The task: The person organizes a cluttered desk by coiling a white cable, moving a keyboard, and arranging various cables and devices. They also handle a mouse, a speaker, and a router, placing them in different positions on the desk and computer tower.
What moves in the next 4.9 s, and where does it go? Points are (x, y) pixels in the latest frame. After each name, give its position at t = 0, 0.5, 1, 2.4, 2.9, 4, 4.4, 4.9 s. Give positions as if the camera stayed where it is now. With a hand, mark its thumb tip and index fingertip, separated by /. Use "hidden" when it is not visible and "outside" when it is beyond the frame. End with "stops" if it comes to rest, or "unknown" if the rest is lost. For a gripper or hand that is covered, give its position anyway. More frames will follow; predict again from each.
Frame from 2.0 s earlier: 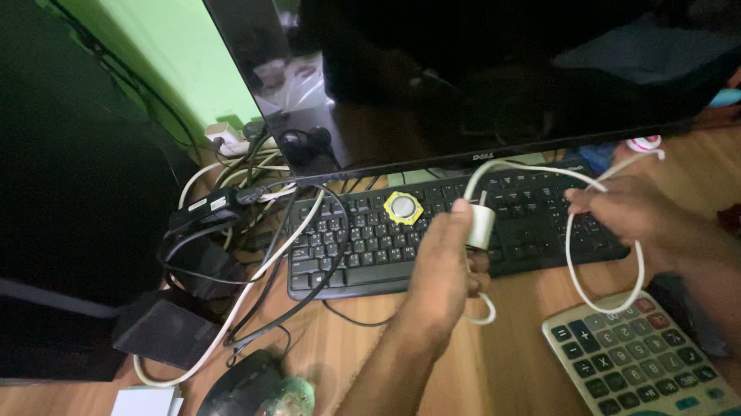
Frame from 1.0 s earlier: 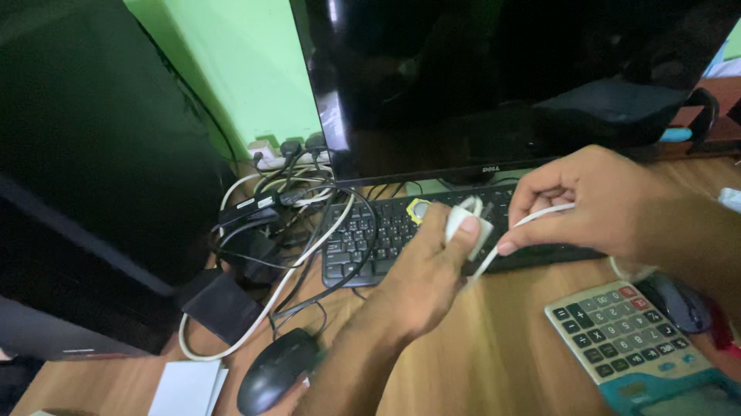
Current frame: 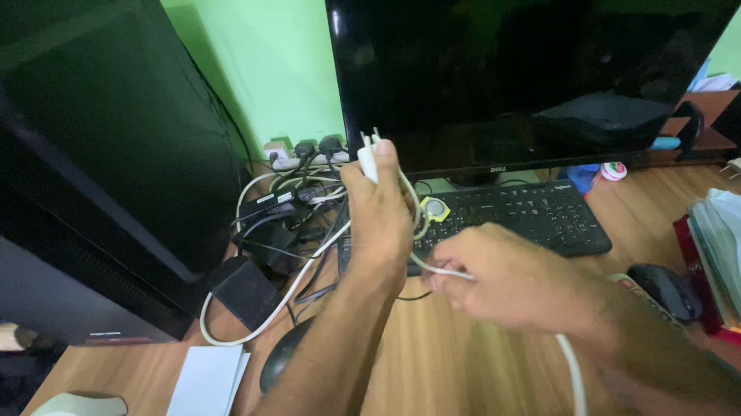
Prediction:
white charger with cable: (376, 168) (461, 239) (445, 206) (422, 199) (435, 208) (538, 232) (574, 221) (656, 222)
left hand: (384, 145)/(388, 172) (465, 235)/(461, 242) (406, 172)/(458, 211) (397, 177)/(425, 199) (431, 188)/(440, 207) (565, 164)/(544, 206) (638, 156)/(602, 172) (718, 154)/(728, 178)
right hand: (419, 278)/(433, 297) (492, 228)/(518, 220) (483, 203)/(463, 204) (463, 237)/(477, 259) (425, 236)/(429, 237) (567, 219)/(529, 235) (636, 241)/(623, 223) outside

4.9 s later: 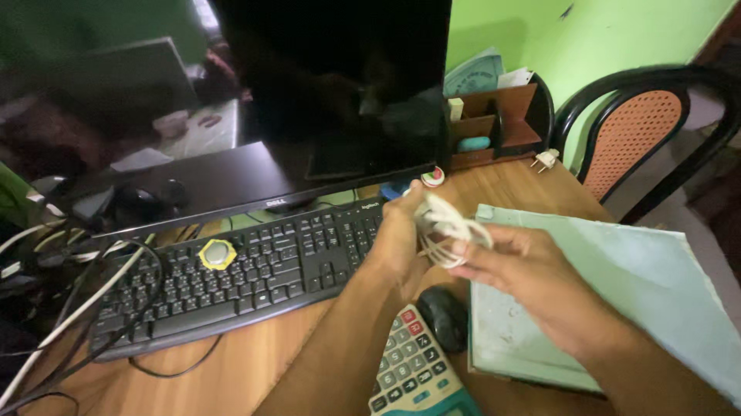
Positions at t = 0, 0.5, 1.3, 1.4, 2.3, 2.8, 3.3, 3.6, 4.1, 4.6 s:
white charger with cable: (446, 229) (474, 192) (487, 187) stops
left hand: (418, 179)/(445, 200) (459, 196)/(462, 197) (461, 182)/(468, 194) (461, 182)/(467, 194) (422, 195)/(431, 203) (271, 292)/(294, 294) (61, 380)/(97, 379) outside (94, 317)/(96, 295) (197, 301)/(174, 224)
right hand: (464, 245)/(446, 241) (514, 182)/(505, 185) (516, 175)/(513, 177) (517, 181)/(516, 179) (448, 215)/(467, 168) (324, 307)/(345, 246) (170, 402)/(202, 324) (125, 403)/(159, 331) (141, 356)/(177, 294) (224, 318)/(259, 262)

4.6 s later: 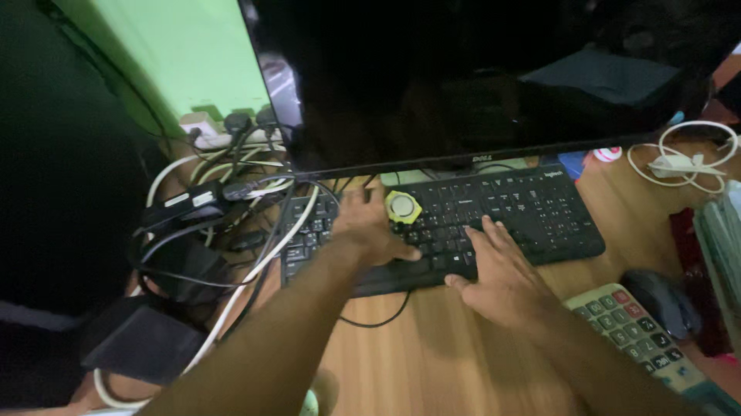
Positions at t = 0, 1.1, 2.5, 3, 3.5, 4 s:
black keyboard: (446, 229) (480, 233) (489, 231) (490, 233) (497, 228) (485, 235)
thin black cable with connector: hidden (440, 177) (437, 175) (421, 181) (411, 190) (418, 196)
thick black cable: (330, 196) (330, 196) (330, 196) (330, 196) (312, 279) (287, 307)
left hand: (417, 259)/(375, 177) (442, 250)/(435, 184) (408, 214)/(421, 176) (397, 201)/(391, 177) (386, 217)/(360, 220) (367, 220)/(347, 260)
right hand: (449, 279)/(472, 222) (446, 303)/(465, 225) (459, 265)/(488, 205) (451, 265)/(474, 201) (454, 267)/(479, 206) (454, 207)/(475, 190)

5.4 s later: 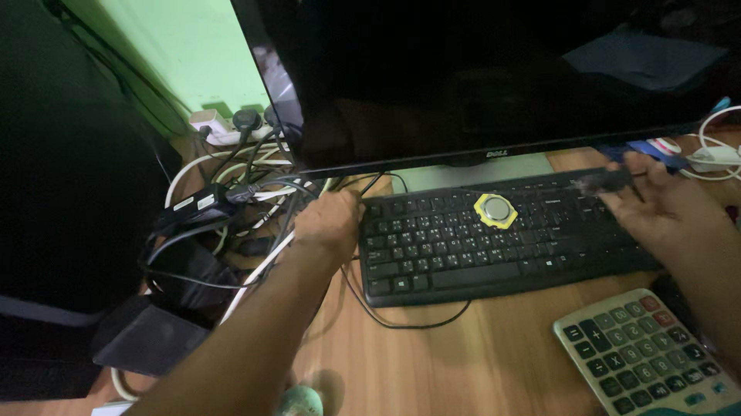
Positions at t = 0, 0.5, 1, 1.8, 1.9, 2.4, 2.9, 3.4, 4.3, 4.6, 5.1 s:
black wired mouse: (253, 399) (253, 399) (253, 399) outside outside outside outside hidden outside outside outside
thick white power cable: (249, 283) (249, 283) (249, 283) (249, 283) (249, 283) (249, 283) (249, 283) (216, 238) (279, 262) (270, 267) (269, 304)
thin black cable with connector: (604, 181) (513, 219) (530, 195) (521, 197) stops
thick black cable: (301, 196) (299, 199) (334, 232) (288, 378) stops
left hand: (360, 212)/(350, 216) (359, 193)/(353, 198) (381, 282)/(362, 272) outside/(220, 394) outside/(214, 397) outside outside outside/(21, 390) (220, 376)/(203, 322) (202, 369)/(174, 338) (135, 293)/(117, 294)
right hand: (635, 169)/(620, 170) (525, 220)/(526, 229) (504, 215)/(517, 208) (360, 352)/(369, 337) (354, 365)/(364, 345) outside/(275, 394) outside unknown

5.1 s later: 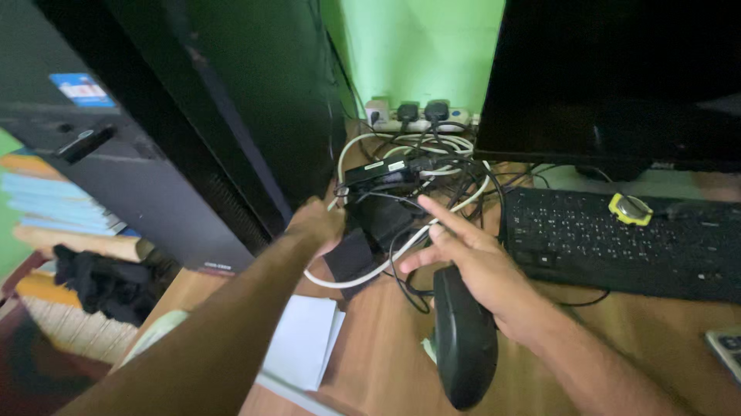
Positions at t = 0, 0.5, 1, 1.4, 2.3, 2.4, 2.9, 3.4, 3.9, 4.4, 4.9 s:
black wired mouse: (464, 335) (452, 361) (399, 371) (393, 350) stops
small black speaker: (351, 261) (336, 247) (301, 205) (302, 232) (287, 250) (288, 252) (280, 243) stops
small black speaker: (384, 220) (384, 220) (384, 220) (384, 220) (371, 209) (370, 210) (361, 242) (352, 232) (352, 232) (355, 240) (339, 251)
thick white power cable: (376, 273) (379, 283) (375, 240) (376, 256) (355, 260) (355, 262) (346, 228) (368, 187) (382, 119) (348, 207) (348, 207)
left hand: (343, 211)/(321, 212) (356, 245)/(335, 227) (350, 200)/(320, 183) (336, 243)/(320, 209) (315, 233)/(318, 224) (313, 237)/(318, 229) (348, 177)/(350, 183) (372, 165)/(379, 167) (355, 223)/(353, 217) (374, 206)/(376, 205) (312, 231)/(321, 221)
right hand: (432, 231)/(415, 206) (400, 302)/(392, 310) (366, 308)/(372, 312) (363, 292)/(382, 289) (368, 233)/(400, 199) (366, 236)/(400, 197) (360, 257)/(398, 238) (397, 195)/(385, 223) (407, 170)/(424, 205) (344, 269)/(368, 198) (338, 274)/(348, 225)

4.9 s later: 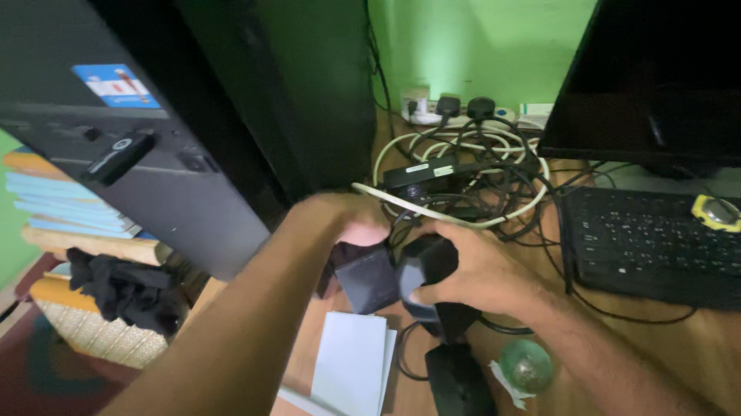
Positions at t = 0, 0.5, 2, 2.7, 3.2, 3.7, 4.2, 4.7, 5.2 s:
small black speaker: (366, 276) (370, 291) (370, 300) stops
small black speaker: (433, 281) (414, 288) (407, 280) (399, 263) (398, 255) (398, 263) (405, 262) (452, 236) (397, 235)
thick black cable: (515, 330) (515, 330) (515, 330) (487, 308) (511, 282) (497, 289) stops
left hand: (370, 242)/(375, 229) (351, 272)/(363, 260) (415, 283)/(394, 220) (410, 271)/(395, 234) (422, 271)/(396, 209) (413, 276)/(400, 230) (411, 277)/(413, 232) (449, 230)/(438, 194) (399, 231)/(385, 187)
right hand: (414, 299)/(414, 238) (399, 310)/(413, 236) (430, 312)/(421, 260) (456, 238)/(452, 230) (465, 202)/(475, 199) (432, 244)/(427, 223) (427, 247)/(418, 235) (468, 211)/(460, 206) (425, 279)/(426, 257)

